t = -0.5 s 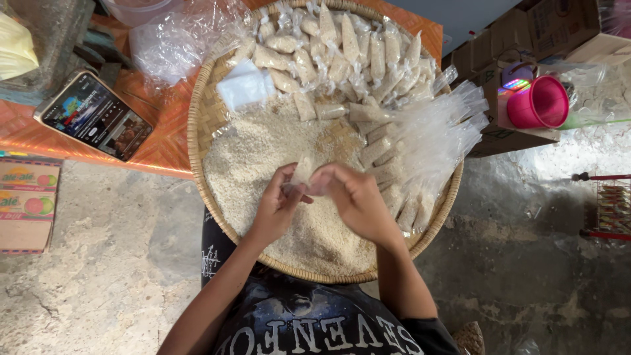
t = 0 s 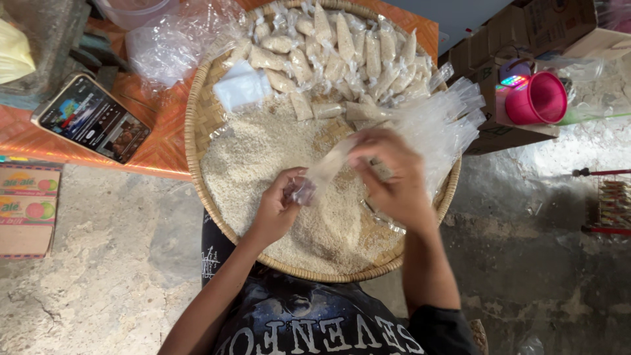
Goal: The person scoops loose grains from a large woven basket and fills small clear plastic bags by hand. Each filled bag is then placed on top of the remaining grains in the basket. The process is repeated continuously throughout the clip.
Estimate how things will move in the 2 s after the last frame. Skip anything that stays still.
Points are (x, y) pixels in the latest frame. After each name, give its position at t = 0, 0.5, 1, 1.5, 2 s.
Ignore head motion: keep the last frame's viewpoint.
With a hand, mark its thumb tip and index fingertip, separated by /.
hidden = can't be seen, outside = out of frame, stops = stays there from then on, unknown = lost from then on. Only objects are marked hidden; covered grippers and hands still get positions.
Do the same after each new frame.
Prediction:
clear plastic bag of grains: (323, 170) (378, 136) (368, 136) stops
left hand: (304, 197)/(308, 173) (309, 197)/(326, 182) (305, 161)/(292, 168) (219, 137)/(216, 124) (281, 128)/(278, 130)
right hand: (353, 155)/(349, 159) (400, 112)/(400, 110) (362, 163)/(367, 191) (306, 202)/(305, 203) (312, 186)/(310, 187)

